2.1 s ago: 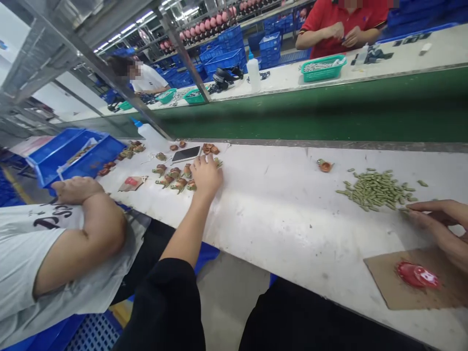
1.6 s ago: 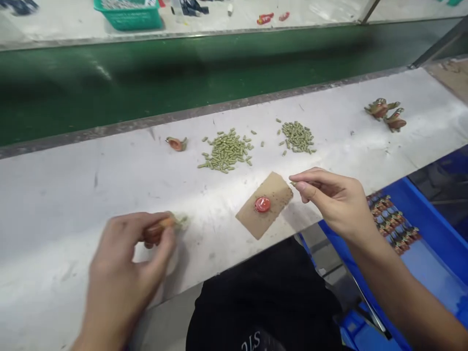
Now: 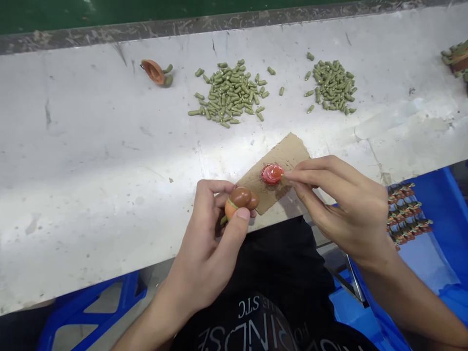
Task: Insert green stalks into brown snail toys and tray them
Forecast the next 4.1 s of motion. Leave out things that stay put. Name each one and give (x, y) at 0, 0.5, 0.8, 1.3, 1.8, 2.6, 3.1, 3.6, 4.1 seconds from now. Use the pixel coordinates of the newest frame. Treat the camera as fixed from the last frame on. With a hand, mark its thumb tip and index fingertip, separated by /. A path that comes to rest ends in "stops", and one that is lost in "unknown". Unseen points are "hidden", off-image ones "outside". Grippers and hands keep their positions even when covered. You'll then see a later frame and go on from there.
small green stalk: (284, 175) (288, 173) (286, 175) (286, 179) (303, 183) (299, 190) (297, 198) (280, 172) (257, 169)
left hand: (242, 206)/(240, 197) (249, 204)/(252, 198) (253, 203)/(256, 197) (266, 202)/(266, 196) (284, 196)/(289, 190) (289, 207)/(300, 199) (291, 219)/(308, 206) (279, 185)/(276, 192) (279, 194)/(258, 191)
right hand: (297, 178)/(279, 182) (295, 175)/(284, 174) (288, 175)/(284, 173) (292, 179)/(282, 179) (300, 182)/(305, 177) (294, 188)/(303, 187) (295, 193)/(296, 198) (332, 111)/(312, 101) (314, 116)/(307, 122)

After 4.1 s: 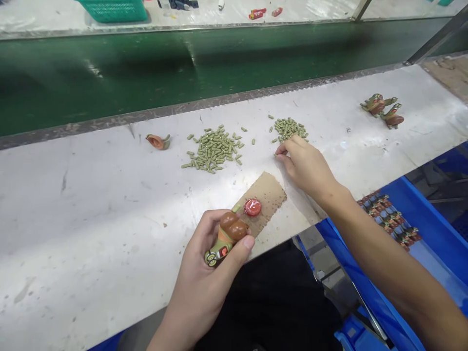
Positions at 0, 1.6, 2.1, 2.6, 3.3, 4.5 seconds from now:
brown and green snail toy: (227, 235) hidden (224, 233) (233, 232) (243, 237) (263, 259)
small green stalk: (237, 208) hidden (226, 211) (234, 211) (246, 215) hidden
small green stalk: (276, 156) (261, 211) (262, 209) (262, 207) (264, 223) (277, 241)
right hand: (282, 156)/(278, 161) (267, 211)/(258, 212) (268, 212)/(257, 211) (260, 206)/(265, 208) (263, 221)/(263, 223) (278, 243)/(278, 247)

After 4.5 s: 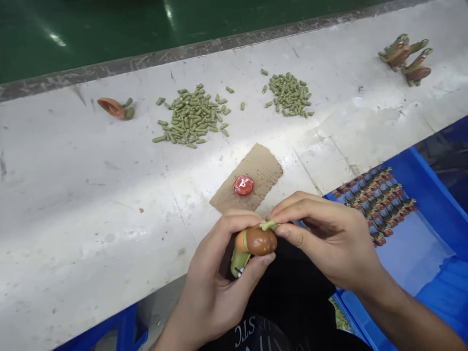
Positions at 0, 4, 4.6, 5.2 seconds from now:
brown and green snail toy: hidden hidden (106, 228) (159, 214)

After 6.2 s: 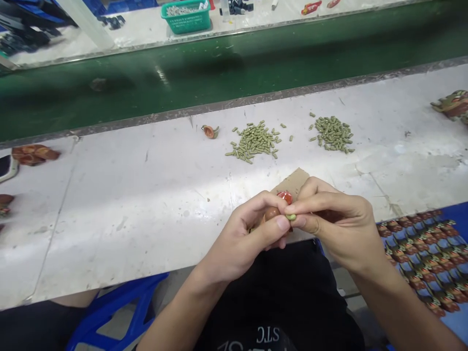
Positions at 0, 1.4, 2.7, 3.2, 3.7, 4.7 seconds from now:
brown and green snail toy: (269, 216) (258, 228) (277, 220) (282, 218) (284, 221) (275, 218)
small green stalk: (290, 216) (290, 200) (295, 199) (301, 204) (297, 207) (284, 201)
left hand: (293, 215)/(289, 226) (253, 209)/(265, 221) (283, 216)/(285, 215) (293, 216)/(294, 211) (294, 219)/(297, 213) (278, 207)/(280, 212)
right hand: (281, 220)/(287, 213) (297, 204)/(282, 203) (297, 200)/(295, 196) (299, 204)/(302, 202) (295, 207)/(296, 205) (326, 146)/(322, 147)

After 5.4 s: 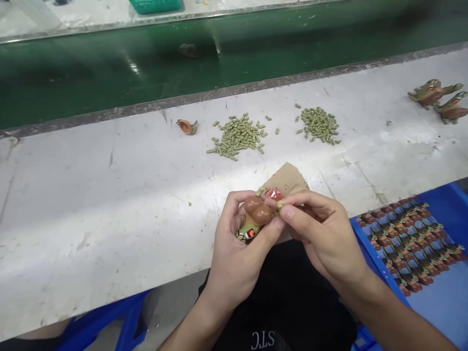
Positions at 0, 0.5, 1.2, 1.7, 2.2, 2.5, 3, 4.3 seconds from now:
brown and green snail toy: (254, 216) (262, 225) (245, 226) (247, 227) (255, 225) (260, 221) (265, 227) (279, 230)
small green stalk: (260, 192) (271, 203) (252, 206) (254, 206) (255, 206) (259, 203) (267, 209) (283, 208)
small green stalk: (280, 206) (287, 221) (284, 200) (281, 198) (284, 198) (287, 207) (284, 215) (296, 220)
left hand: (286, 214)/(264, 206) (292, 233)/(272, 219) (260, 228)/(260, 219) (262, 228)/(259, 218) (267, 227)/(267, 226) (273, 225)/(273, 223) (290, 241)/(279, 221) (289, 224)/(303, 237)
right hand: (275, 210)/(278, 210) (279, 226)/(283, 222) (291, 203)/(281, 204) (290, 204)/(280, 205) (286, 197)/(283, 200) (285, 203)/(288, 205) (283, 215)/(285, 214) (308, 219)/(303, 214)

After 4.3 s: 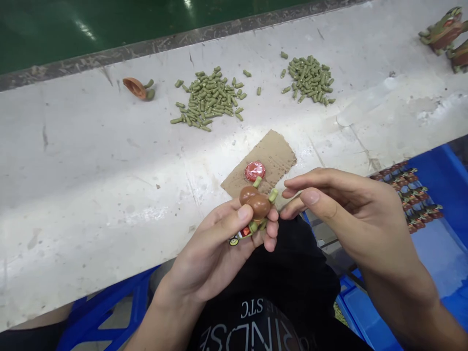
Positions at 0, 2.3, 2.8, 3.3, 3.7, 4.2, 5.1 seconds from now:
brown and green snail toy: hidden outside outside outside (194, 234) (247, 257) (198, 203)
small green stalk: hidden hidden hidden hidden (199, 175) (260, 202) (261, 172)
left hand: (263, 201)/(282, 214) (94, 212)/(100, 200) outside unknown

